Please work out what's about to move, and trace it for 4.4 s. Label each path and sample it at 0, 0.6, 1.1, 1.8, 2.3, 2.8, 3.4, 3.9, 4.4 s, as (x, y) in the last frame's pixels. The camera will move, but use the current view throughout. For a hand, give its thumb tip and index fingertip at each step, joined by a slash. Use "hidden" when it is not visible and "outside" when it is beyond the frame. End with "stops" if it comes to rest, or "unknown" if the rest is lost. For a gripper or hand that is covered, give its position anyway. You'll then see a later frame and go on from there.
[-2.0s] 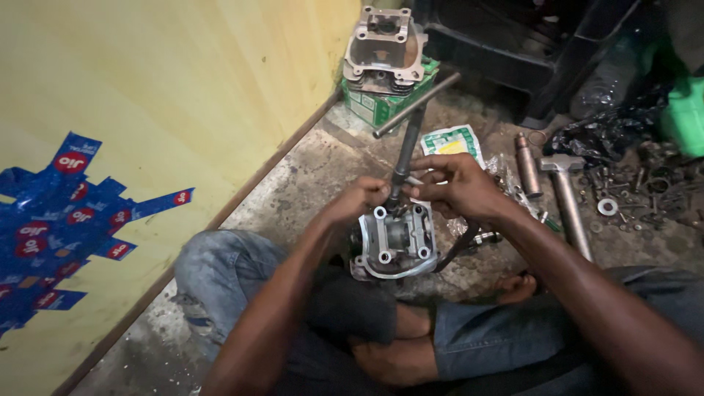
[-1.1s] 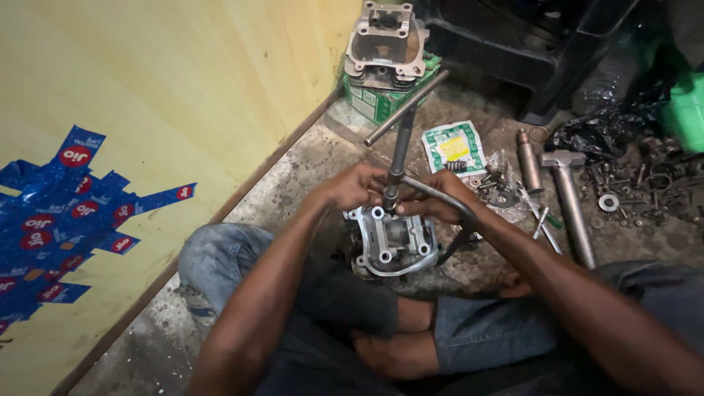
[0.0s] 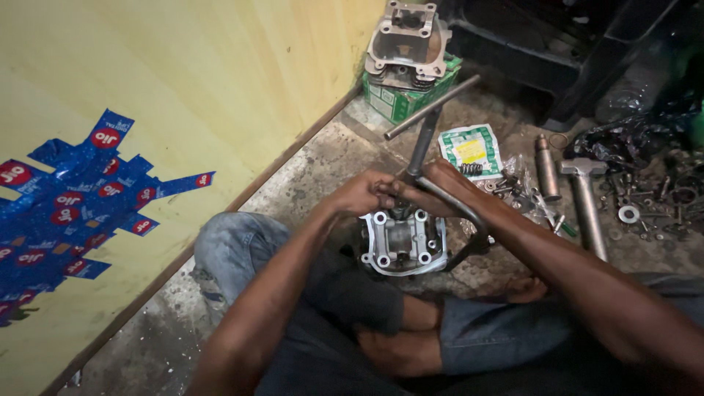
left hand: (395, 206)/(403, 197) (393, 227)/(387, 193) (392, 193)/(398, 192) (389, 194)/(395, 191) (389, 198)/(394, 190) (387, 197)/(397, 196) (389, 197)/(398, 193) (386, 196)/(393, 199) (386, 197)/(396, 201)
right hand: (399, 189)/(402, 192) (402, 226)/(400, 206) (403, 207)/(408, 193) (403, 202)/(410, 198) (405, 210)/(410, 203) (418, 198)/(418, 201) (424, 196)/(418, 201) (416, 191)/(410, 192) (416, 189)/(407, 190)

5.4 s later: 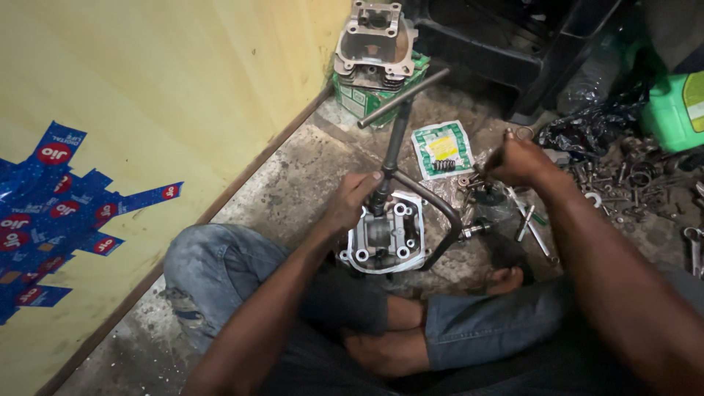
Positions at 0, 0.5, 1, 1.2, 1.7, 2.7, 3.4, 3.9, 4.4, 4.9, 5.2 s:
small green-handled screwdriver: (532, 213) (532, 213) (532, 213) (532, 213) (510, 191) (469, 150) (467, 147) (461, 149) (395, 162) (392, 169) (393, 169)
left hand: (379, 175)/(385, 197) (383, 173)/(383, 200) (375, 168)/(384, 194) (376, 171)/(385, 196) (375, 170)/(384, 195) (362, 170)/(378, 190) (362, 167)/(373, 189) (362, 167)/(374, 190) (368, 179)/(374, 179) (365, 183)/(368, 189) (366, 182)/(368, 191)
right hand: (492, 174)/(490, 168) (537, 201)/(536, 190) (521, 195)/(529, 181) (522, 215)/(531, 188) (526, 222)/(536, 212) (459, 162)/(467, 155) (459, 164)/(464, 156) (455, 164)/(462, 157) (399, 175)/(389, 177) (383, 183)/(380, 185) (381, 184)/(378, 182)

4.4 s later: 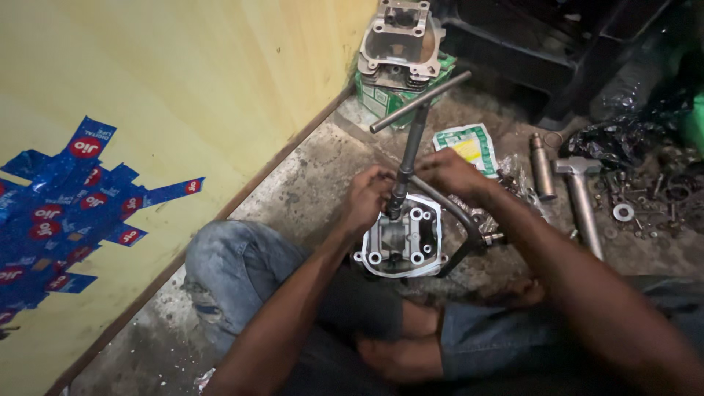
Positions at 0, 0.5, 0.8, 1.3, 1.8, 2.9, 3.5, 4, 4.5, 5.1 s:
T-handle valve spring compressor: (406, 173) (401, 172) (400, 171) (403, 176) (404, 171) (401, 169) (397, 167) (397, 164) stops
small green-handled screwdriver: (419, 167) (416, 173) (417, 173) (427, 178) (448, 193) (442, 191) (456, 179) (458, 200) (424, 201) (421, 194)
left hand: (389, 182)/(396, 182) (386, 186)/(389, 192) (387, 185)/(388, 194) (393, 190)/(396, 198) (391, 194)/(398, 192) (386, 196)/(394, 190) (389, 221)/(393, 193) (391, 221)/(392, 197) (391, 223)/(390, 194) (396, 223)/(388, 200)
right hand: (421, 179)/(410, 181) (403, 187)/(401, 188) (401, 188)/(398, 185) (413, 192)/(411, 195) (438, 205)/(426, 192) (426, 203)/(428, 197) (444, 188)/(438, 179) (434, 194)/(438, 187) (421, 208)/(426, 193) (426, 190)/(430, 189)

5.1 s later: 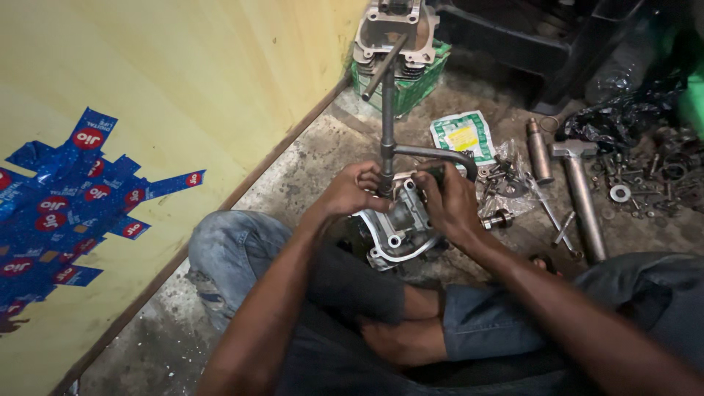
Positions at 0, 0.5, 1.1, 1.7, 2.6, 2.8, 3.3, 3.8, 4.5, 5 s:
small green-handled screwdriver: (416, 178) (410, 179) (408, 180) stops
right hand: (421, 174)/(424, 173) (416, 176)/(418, 174) (414, 180)/(412, 177) (412, 181)/(411, 175) (409, 185)/(408, 177) (409, 184)/(409, 176) stops

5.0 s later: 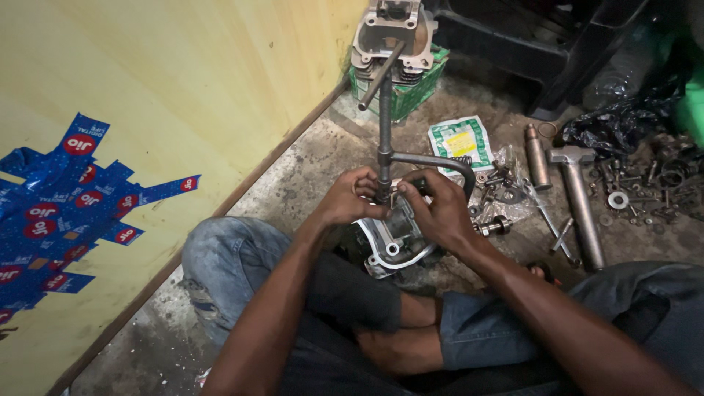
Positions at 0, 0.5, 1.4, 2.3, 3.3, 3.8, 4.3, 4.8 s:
right hand: (404, 187)/(406, 181) (400, 187)/(401, 185) (401, 187)/(405, 183) (398, 188)/(399, 184) (400, 203)/(397, 193) (402, 199)/(401, 188) (400, 199)/(398, 191) (404, 193)/(400, 185)

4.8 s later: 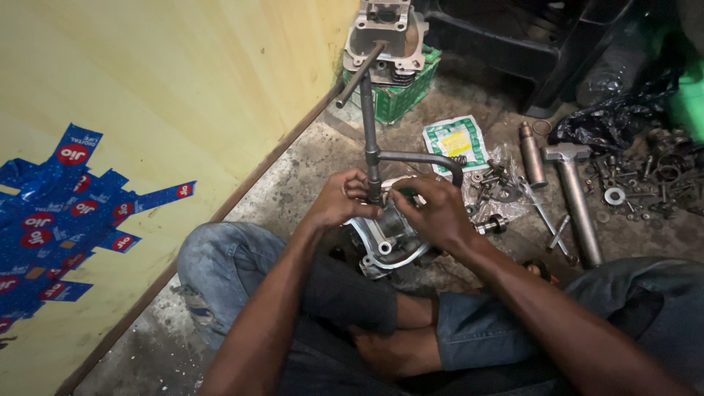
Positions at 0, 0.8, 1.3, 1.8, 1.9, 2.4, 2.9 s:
right hand: (397, 196)/(393, 188) (395, 197)/(393, 190) (393, 200)/(391, 195) (386, 196)/(385, 177) (384, 192)/(385, 178) (383, 194)/(385, 186) (387, 190)/(391, 184)

